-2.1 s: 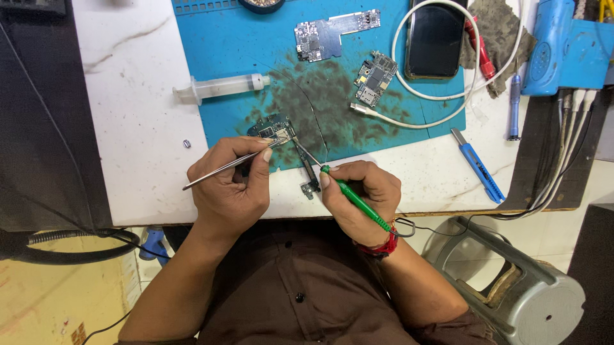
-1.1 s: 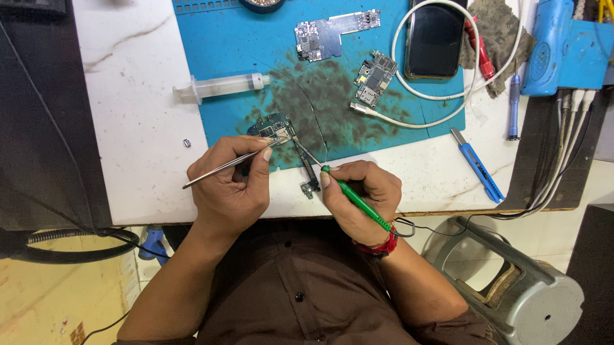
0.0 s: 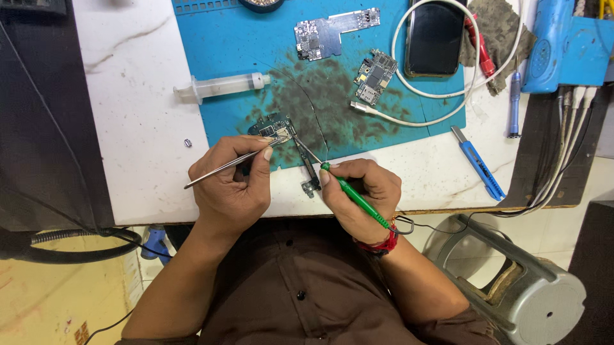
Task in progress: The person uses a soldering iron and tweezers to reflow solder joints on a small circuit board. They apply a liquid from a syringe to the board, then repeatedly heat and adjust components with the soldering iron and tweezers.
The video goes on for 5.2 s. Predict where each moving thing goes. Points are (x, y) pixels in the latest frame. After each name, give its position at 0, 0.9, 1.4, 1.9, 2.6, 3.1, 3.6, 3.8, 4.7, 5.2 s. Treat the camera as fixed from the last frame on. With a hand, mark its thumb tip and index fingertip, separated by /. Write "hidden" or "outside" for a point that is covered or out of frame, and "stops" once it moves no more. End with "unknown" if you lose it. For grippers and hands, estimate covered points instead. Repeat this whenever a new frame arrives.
metal tweezers: (234, 163) (236, 162) (235, 163) (235, 163) (235, 162) (235, 162) (236, 162) (235, 162) (236, 160) (219, 151)
left hand: (266, 148)/(261, 143) (266, 148)/(262, 144) (267, 147)/(262, 144) (267, 147)/(263, 143) (267, 148)/(262, 145) (267, 148)/(262, 145) (267, 148)/(261, 145) (266, 148)/(262, 145) (266, 146)/(262, 143) (255, 138)/(247, 134)
right hand: (324, 174)/(334, 173) (325, 174)/(334, 172) (325, 174)/(334, 172) (325, 173)/(334, 172) (326, 173)/(334, 171) (326, 172)/(336, 172) (325, 174)/(334, 172) (325, 174)/(334, 172) (329, 175)/(337, 173) (337, 181)/(341, 177)

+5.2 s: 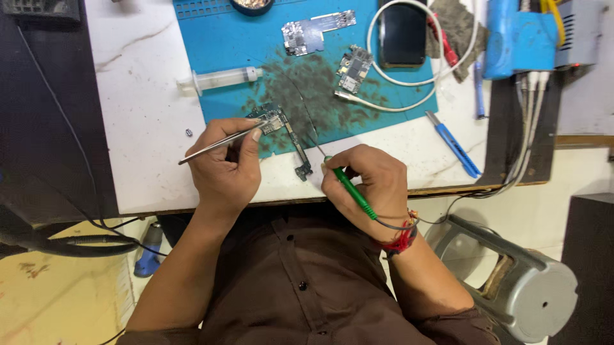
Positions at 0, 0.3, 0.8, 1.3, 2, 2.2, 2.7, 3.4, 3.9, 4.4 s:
green-handled soldering iron: (343, 179) (328, 160) (322, 121) (304, 110) (324, 132) (331, 134) (346, 180) (336, 184) (332, 183) (329, 183)
metal tweezers: (226, 141) (222, 137) (211, 143) (180, 149) (228, 162) (235, 159) (250, 155) (249, 158) stops
dark green L-shaped circuit board: (274, 125) (278, 127) (275, 122) (280, 120) (291, 127) stops
left hand: (259, 130)/(252, 126) (252, 128)/(244, 121) (241, 134)/(230, 124) (206, 133)/(196, 127) (255, 150)/(251, 139) (265, 147)/(262, 138) (276, 144)/(274, 138) (276, 145)/(274, 139) (277, 148)/(274, 143) (277, 148)/(274, 145)
right hand: (333, 170)/(337, 166) (305, 169)/(311, 150) (314, 127)/(305, 109) (254, 149)/(289, 105) (322, 144)/(309, 129) (322, 145)/(321, 124) (335, 173)/(337, 165) (321, 175)/(331, 171) stops

